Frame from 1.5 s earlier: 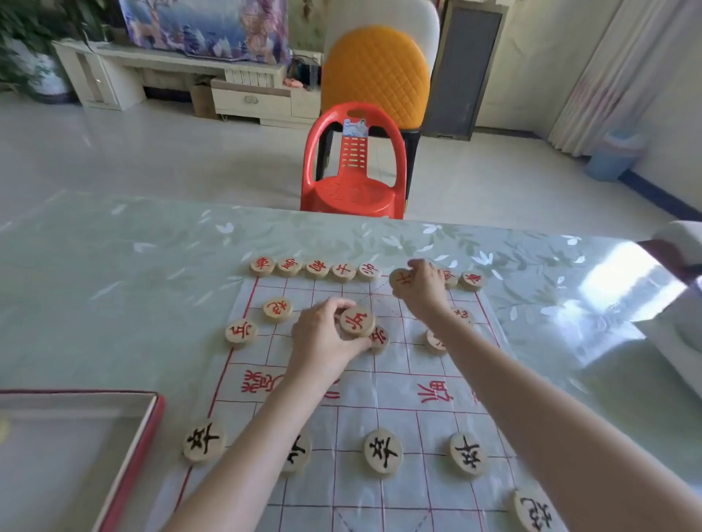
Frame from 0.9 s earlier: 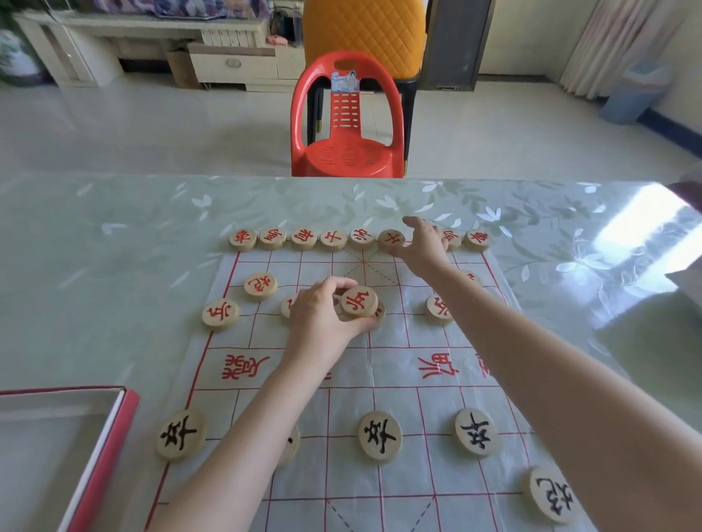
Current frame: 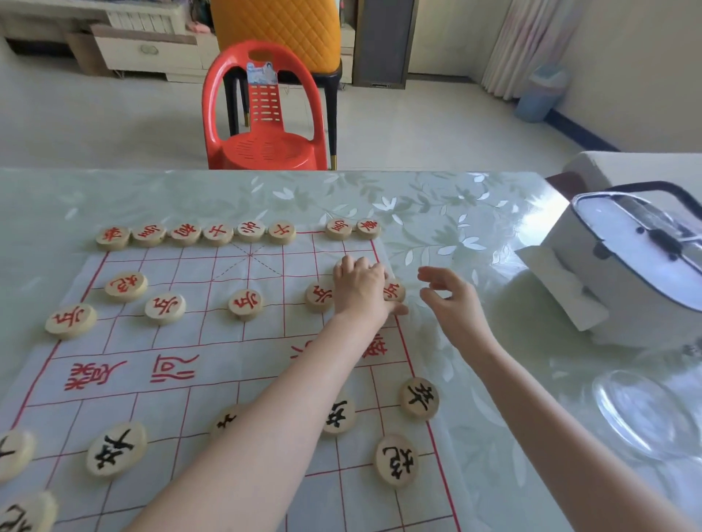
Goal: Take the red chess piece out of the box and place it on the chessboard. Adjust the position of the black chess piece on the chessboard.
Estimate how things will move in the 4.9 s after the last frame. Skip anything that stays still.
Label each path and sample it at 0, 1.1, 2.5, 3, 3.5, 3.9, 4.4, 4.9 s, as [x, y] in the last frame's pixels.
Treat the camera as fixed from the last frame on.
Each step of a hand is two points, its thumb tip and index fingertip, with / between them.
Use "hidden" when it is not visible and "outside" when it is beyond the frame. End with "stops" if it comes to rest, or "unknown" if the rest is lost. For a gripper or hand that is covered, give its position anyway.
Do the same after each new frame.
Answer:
red elephant chess piece: hidden outside outside outside outside outside outside [273, 320]
left hand: [411, 302]/[385, 270] outside outside outside outside outside outside/[243, 514] [296, 342]/[278, 296]
right hand: [424, 290]/[418, 269] outside outside outside outside outside outside/[391, 521] [343, 374]/[335, 338]

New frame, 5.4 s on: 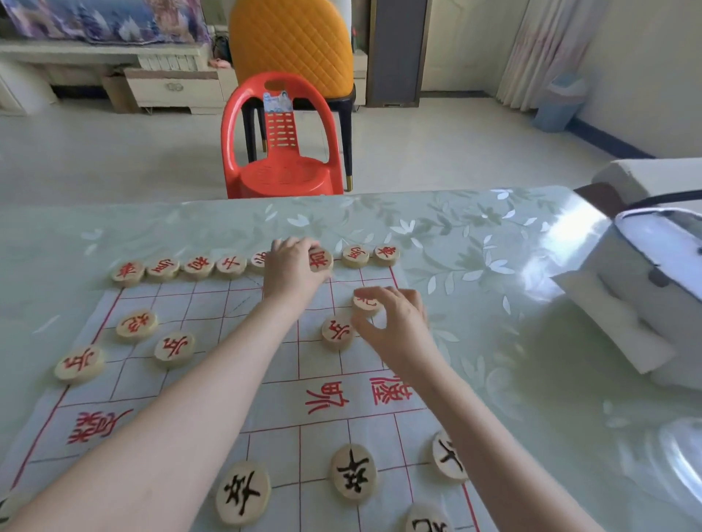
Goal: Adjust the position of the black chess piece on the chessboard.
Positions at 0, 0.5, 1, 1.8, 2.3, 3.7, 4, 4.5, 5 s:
left hand: [332, 269]/[317, 243] [339, 261]/[320, 233] [277, 286]/[277, 268] unknown
right hand: [352, 309]/[353, 287] [371, 317]/[366, 296] [325, 356]/[320, 330] unknown

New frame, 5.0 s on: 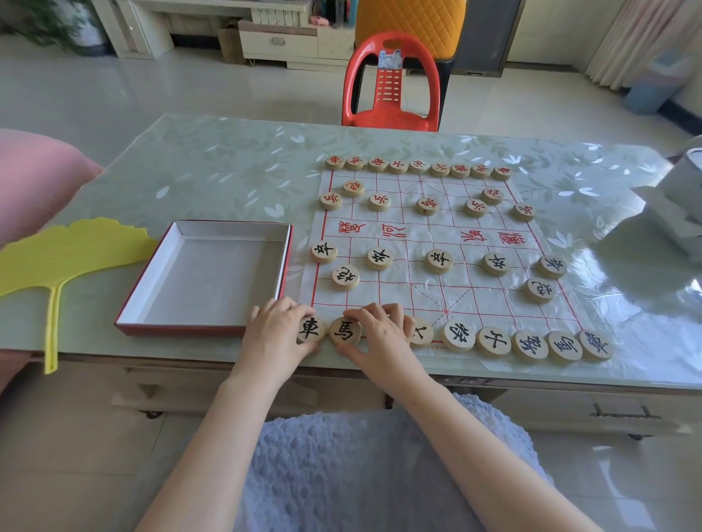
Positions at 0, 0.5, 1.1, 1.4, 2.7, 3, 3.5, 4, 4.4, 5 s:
left hand: [322, 332]/[317, 300] [323, 334]/[316, 299] [320, 333]/[312, 302] [328, 333]/[317, 293] [372, 329]/[398, 299] [405, 339]/[377, 297] [384, 341]/[391, 305] [396, 345]/[387, 312] [393, 343]/[387, 309] [394, 343]/[390, 306]
right hand: [335, 335]/[342, 306] [335, 338]/[345, 305] [333, 337]/[341, 306] [342, 334]/[350, 298] [413, 336]/[414, 303] [401, 340]/[420, 298] [408, 340]/[413, 306] [405, 343]/[411, 309] stops

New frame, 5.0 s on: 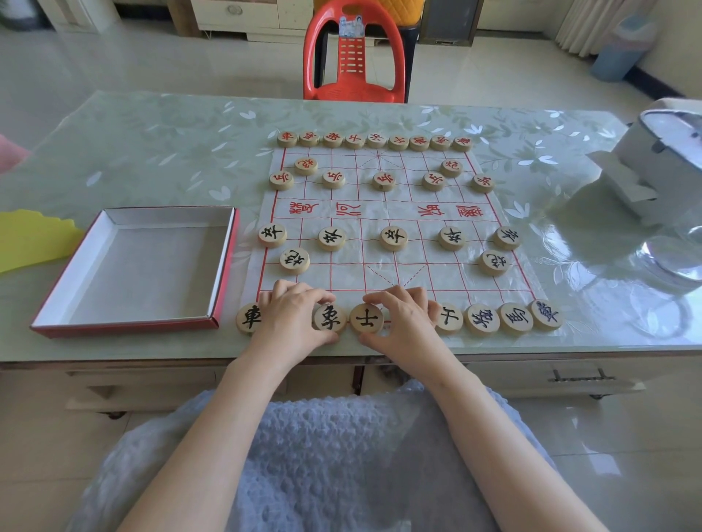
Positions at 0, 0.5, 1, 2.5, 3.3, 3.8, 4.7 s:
left hand: [344, 326]/[339, 288] [405, 315]/[411, 282] [418, 311]/[430, 286] [422, 321]/[416, 289] [420, 323]/[416, 290] [451, 322]/[443, 280] [509, 328]/[490, 287]
right hand: [355, 328]/[361, 291] [460, 310]/[456, 283] [451, 324]/[441, 294] [427, 323]/[437, 293] [426, 323]/[436, 293] [529, 312]/[528, 289] [494, 323]/[506, 288]

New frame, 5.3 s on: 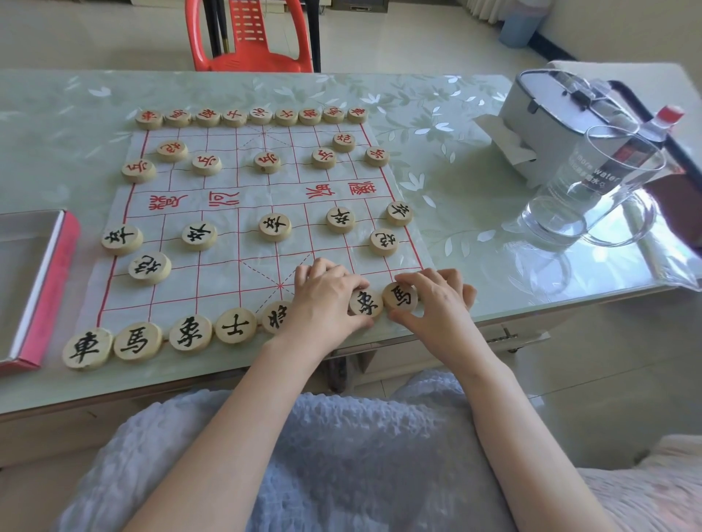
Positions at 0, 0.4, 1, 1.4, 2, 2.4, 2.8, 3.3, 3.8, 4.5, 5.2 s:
black soldier chess piece: [122, 238] [122, 238] [122, 238] [122, 238] [122, 238] [122, 238] [122, 238] [122, 238] [122, 238] [119, 238] [137, 239]
left hand: [381, 310]/[373, 271] [382, 311]/[373, 272] [416, 302]/[403, 262] [415, 302]/[405, 267] [405, 285]/[396, 256] [341, 257]/[346, 239] [324, 251]/[328, 234] [310, 245]/[314, 231] [258, 240]/[263, 223] [124, 268]/[123, 240] [121, 242]/[119, 213]
right hand: [388, 306]/[393, 274] [385, 308]/[392, 274] [431, 296]/[433, 263] [423, 300]/[430, 272] [431, 284]/[431, 264] [372, 230]/[407, 223] [373, 239]/[383, 219] [373, 246]/[386, 224] [360, 235]/[367, 200] [164, 236]/[158, 210] [131, 267]/[124, 233]

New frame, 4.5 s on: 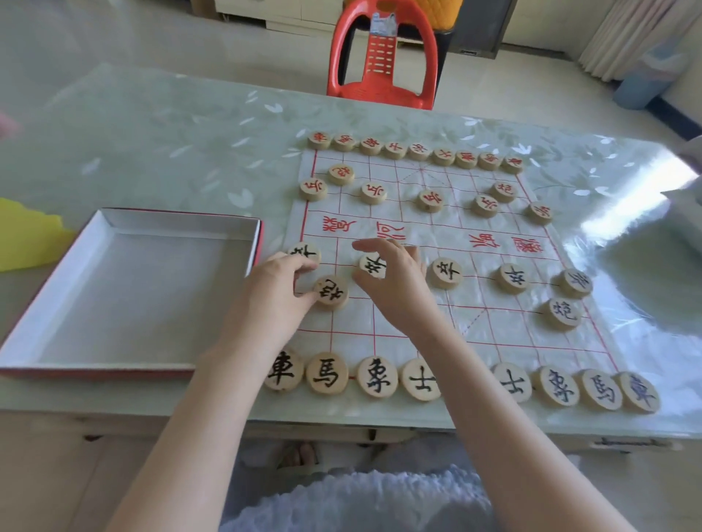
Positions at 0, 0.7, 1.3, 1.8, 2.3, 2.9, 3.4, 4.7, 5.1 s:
left hand: [314, 290]/[316, 262] [303, 260]/[306, 231] [290, 265]/[311, 228] [309, 264]/[301, 224] [306, 268]/[300, 226] [305, 270]/[300, 226] [305, 270]/[300, 228] [371, 274]/[393, 228] [400, 269]/[369, 243]
right hand: [358, 267]/[353, 238] [320, 291]/[316, 254] [310, 301]/[333, 266] [315, 306]/[333, 272] [320, 305]/[330, 271] [311, 306]/[334, 272] [313, 305]/[337, 272] [431, 271]/[444, 248] [437, 280]/[442, 244]

